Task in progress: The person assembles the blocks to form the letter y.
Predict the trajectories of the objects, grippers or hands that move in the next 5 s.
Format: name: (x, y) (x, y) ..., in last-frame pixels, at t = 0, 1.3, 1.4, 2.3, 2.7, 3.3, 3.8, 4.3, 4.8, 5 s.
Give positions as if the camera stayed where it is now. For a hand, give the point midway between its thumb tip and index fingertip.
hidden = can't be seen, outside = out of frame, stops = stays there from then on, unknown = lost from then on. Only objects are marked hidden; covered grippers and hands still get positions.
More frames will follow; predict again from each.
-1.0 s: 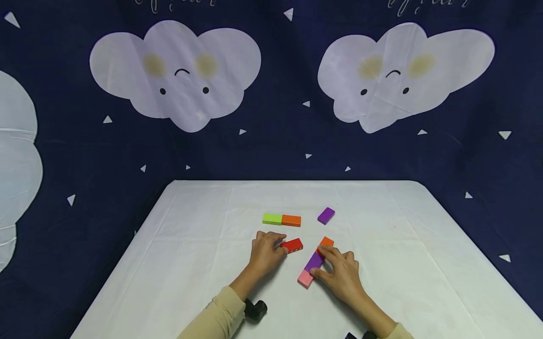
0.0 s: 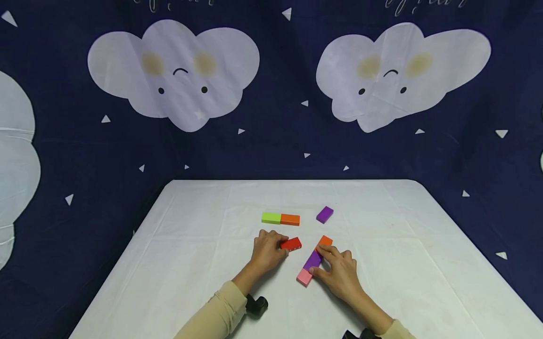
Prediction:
red block: (292, 245) (284, 260) (285, 262) (286, 263) (285, 263) (289, 265) stops
left hand: (289, 245) (280, 257) (282, 259) (284, 259) (284, 260) (288, 262) (290, 262) (289, 260) (280, 239) (278, 232)

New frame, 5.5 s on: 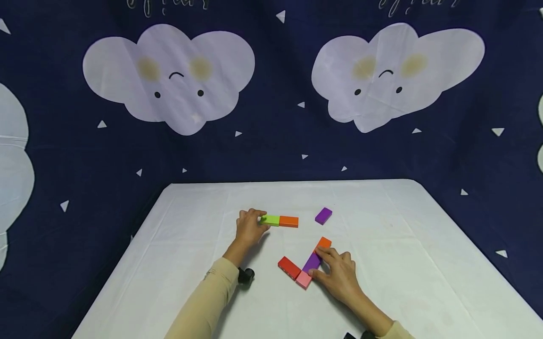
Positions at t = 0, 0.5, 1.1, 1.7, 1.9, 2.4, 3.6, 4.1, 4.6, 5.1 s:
lime green block: (271, 220) (270, 221) (270, 222) (264, 231) (265, 236) (271, 251) stops
left hand: (269, 220) (268, 218) (266, 221) (261, 229) (262, 234) (268, 247) (270, 246) (269, 242) (269, 242) (270, 247)

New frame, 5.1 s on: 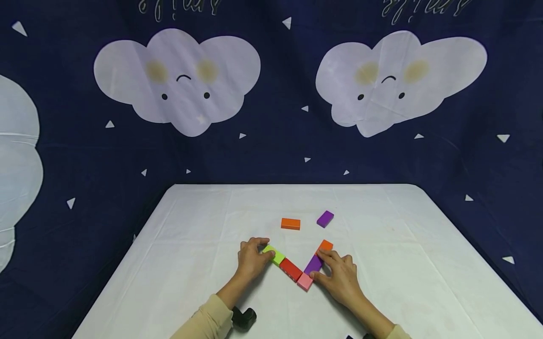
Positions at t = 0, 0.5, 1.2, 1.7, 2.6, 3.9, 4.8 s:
left hand: (272, 247) (272, 250) (274, 247) (275, 247) (275, 246) (280, 222) (285, 221)

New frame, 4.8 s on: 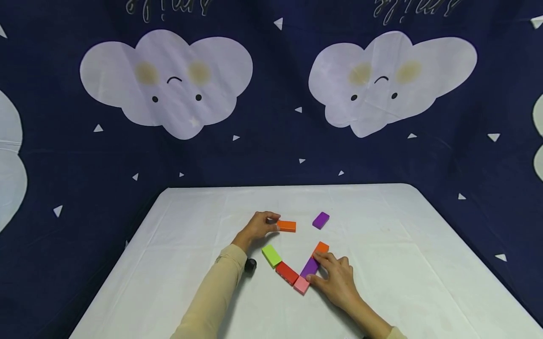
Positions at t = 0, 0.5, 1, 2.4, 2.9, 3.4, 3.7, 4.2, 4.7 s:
orange block: (286, 226) (286, 226) (282, 227) (282, 257) (292, 285) (294, 297) (292, 300) (289, 304) (289, 305)
left hand: (280, 224) (280, 226) (277, 226) (276, 262) (287, 289) (288, 301) (287, 305) (284, 311) (284, 313)

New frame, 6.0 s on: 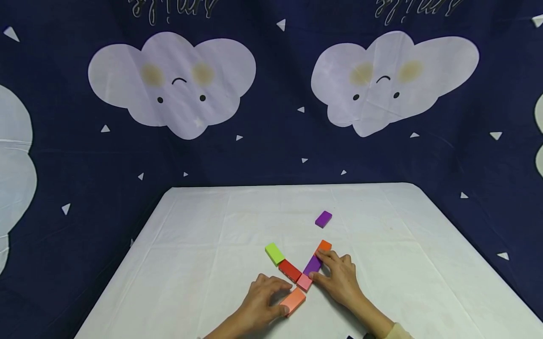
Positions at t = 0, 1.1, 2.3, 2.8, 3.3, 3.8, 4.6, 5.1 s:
left hand: (292, 301) (297, 303) (298, 301) (299, 302) (299, 302) (297, 297) (291, 250) (302, 235)

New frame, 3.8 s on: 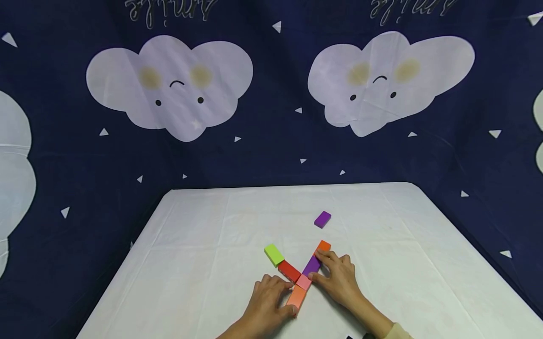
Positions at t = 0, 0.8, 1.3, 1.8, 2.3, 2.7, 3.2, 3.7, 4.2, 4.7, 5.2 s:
purple block: (322, 219) (322, 219) (322, 219) (322, 219) (322, 219) (322, 219) (324, 219) (323, 219) (316, 215) (309, 208) (294, 214)
left hand: (296, 298) (290, 250) (300, 236) (305, 226) (310, 219) (316, 217) (320, 219) (321, 223) (314, 217) (307, 210) (292, 217)

